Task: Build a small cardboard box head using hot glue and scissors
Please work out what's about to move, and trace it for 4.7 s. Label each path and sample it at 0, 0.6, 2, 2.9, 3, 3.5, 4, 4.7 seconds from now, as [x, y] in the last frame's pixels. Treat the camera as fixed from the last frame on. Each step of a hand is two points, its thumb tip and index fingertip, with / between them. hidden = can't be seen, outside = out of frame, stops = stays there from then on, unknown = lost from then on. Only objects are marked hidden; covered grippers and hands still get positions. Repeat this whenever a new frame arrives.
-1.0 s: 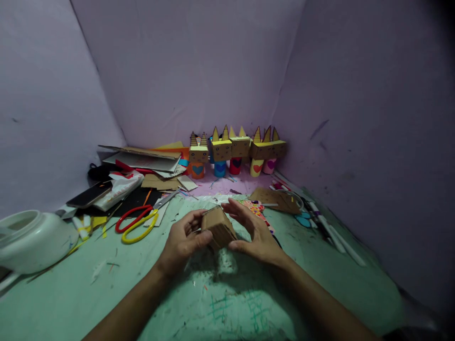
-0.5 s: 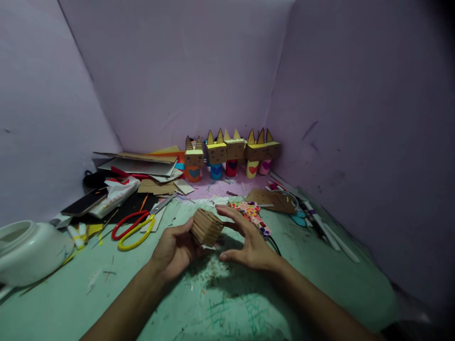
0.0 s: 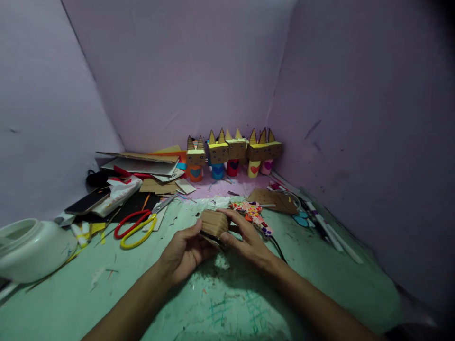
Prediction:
small folded cardboard box: [213, 227] [214, 228] [209, 234] [210, 234] [211, 234] [213, 229] [212, 230] [221, 239]
left hand: [203, 221]/[213, 221] [203, 215]/[213, 220] [218, 254]/[199, 199] [209, 246]/[197, 206] [208, 247]/[196, 205] [220, 240]/[203, 210] [209, 249]/[203, 206] [216, 251]/[214, 216]
right hand: [220, 236]/[214, 211] [215, 245]/[218, 214] [217, 247]/[220, 221] [221, 254]/[220, 221] [220, 248]/[216, 220] [219, 242]/[211, 219] [222, 243]/[214, 224] [221, 239]/[216, 223]

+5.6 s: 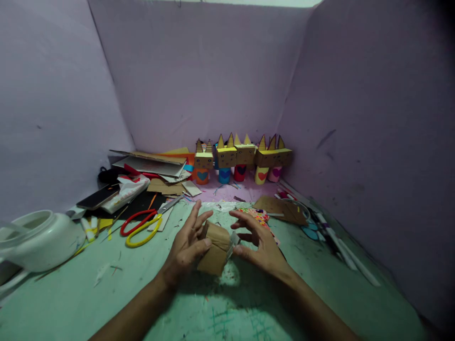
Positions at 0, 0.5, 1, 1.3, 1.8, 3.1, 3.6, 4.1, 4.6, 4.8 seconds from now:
small folded cardboard box: [215, 248] [228, 235] [218, 235] [218, 236] [225, 234] [218, 238] [222, 238] [219, 239] [216, 234] [215, 234]
left hand: [209, 237]/[199, 203] [210, 235]/[206, 208] [212, 232]/[215, 214] [209, 239]/[214, 213] [217, 239]/[216, 213] [223, 249]/[210, 213] [224, 253]/[217, 214] [225, 259]/[225, 222] [214, 235]/[209, 217] [213, 236]/[208, 217]
right hand: [230, 250]/[228, 215] [231, 248]/[234, 209] [231, 258]/[231, 211] [227, 259]/[221, 218] [222, 257]/[226, 216] [219, 257]/[223, 220] [226, 248]/[221, 228] [224, 252]/[220, 226] [248, 220]/[254, 219] [253, 231]/[266, 231]

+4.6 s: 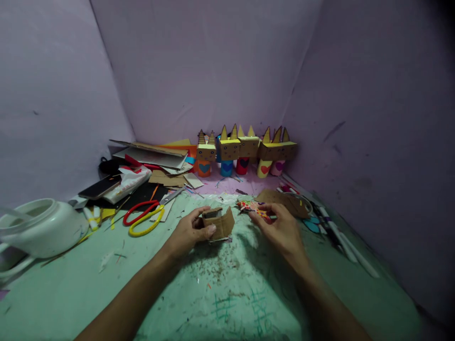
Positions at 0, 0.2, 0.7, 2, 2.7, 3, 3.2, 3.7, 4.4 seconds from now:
small folded cardboard box: [219, 225] [218, 225] [216, 223] [227, 243] [228, 245] [229, 245] [226, 238] [221, 231] [223, 237]
colorful patterned hot glue gun: [259, 210] [261, 212] [281, 200] [273, 218] stops
left hand: [218, 226]/[212, 209] [217, 227]/[211, 208] [219, 229]/[211, 209] [226, 251]/[229, 217] [227, 254]/[232, 221] [228, 252]/[233, 220] [226, 246]/[228, 215] [226, 237]/[218, 217] [231, 252]/[228, 231]
right hand: [252, 212]/[257, 211] [256, 223]/[268, 223] [276, 214]/[269, 214] [233, 256]/[235, 260] [233, 262]/[236, 266] [236, 255]/[237, 263] [238, 249]/[232, 240] [229, 249]/[222, 225] [237, 248]/[234, 248]

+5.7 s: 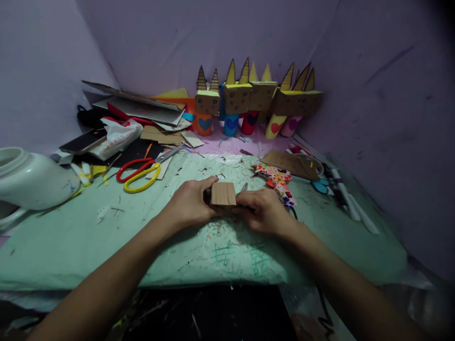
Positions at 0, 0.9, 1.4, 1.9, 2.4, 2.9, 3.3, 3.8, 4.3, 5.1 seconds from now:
small folded cardboard box: [223, 197] [224, 198] [225, 199] [225, 201] [226, 203] [225, 202] [225, 201] [224, 201] [224, 199] [224, 181]
left hand: [228, 212]/[224, 191] [200, 194]/[200, 197] [205, 191]/[208, 180] [206, 202]/[232, 182] [206, 202]/[230, 182] [205, 201]/[230, 182] [206, 201]/[229, 182] [208, 200]/[229, 182] [210, 217]/[231, 179] [221, 197]/[223, 168]
right hand: [237, 210]/[238, 216] [236, 209]/[238, 216] [237, 209]/[242, 219] [234, 211]/[241, 219] [233, 212]/[242, 220] [234, 210]/[242, 220] [236, 210]/[242, 220] [236, 209]/[239, 218] [237, 207]/[252, 205] [246, 193]/[257, 180]

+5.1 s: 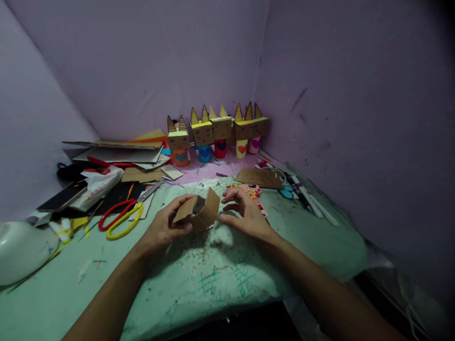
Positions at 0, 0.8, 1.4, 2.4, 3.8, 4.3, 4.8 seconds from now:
small folded cardboard box: [198, 211] [206, 210] [208, 234] [213, 236] [205, 229] [210, 223] [196, 206]
left hand: [197, 227]/[197, 199] [191, 219]/[187, 201] [193, 265]/[210, 246] [201, 264]/[208, 260] unknown
right hand: [218, 218]/[226, 204] [222, 220]/[220, 222] [229, 243]/[221, 247] [231, 240]/[224, 248] [223, 236]/[215, 220] [209, 245]/[200, 207] [203, 196]/[194, 187]

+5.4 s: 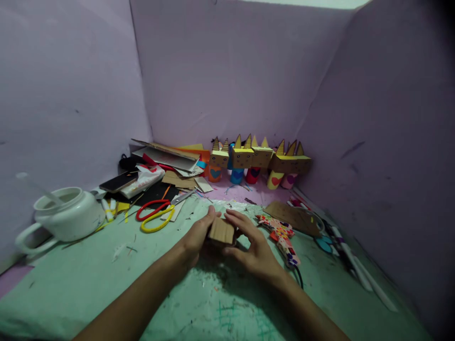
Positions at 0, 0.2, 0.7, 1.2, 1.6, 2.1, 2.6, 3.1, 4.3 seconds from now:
small folded cardboard box: [222, 233] [233, 225] [231, 231] [229, 234] [228, 235] [231, 234] [227, 232] [229, 233] [231, 231]
left hand: [216, 205]/[228, 215] [227, 213]/[234, 211] [233, 241]/[234, 219] [229, 249]/[228, 216] [232, 246]/[233, 216] [236, 246]/[234, 222] [229, 243]/[229, 218] [227, 243]/[226, 209] [239, 235]/[227, 210]
right hand: [225, 248]/[225, 215] [239, 228]/[233, 209] [234, 238]/[233, 215] [231, 248]/[230, 228] [232, 244]/[232, 230] [231, 245]/[239, 222] [237, 244]/[235, 219] [237, 238]/[236, 216] [244, 228]/[235, 210]

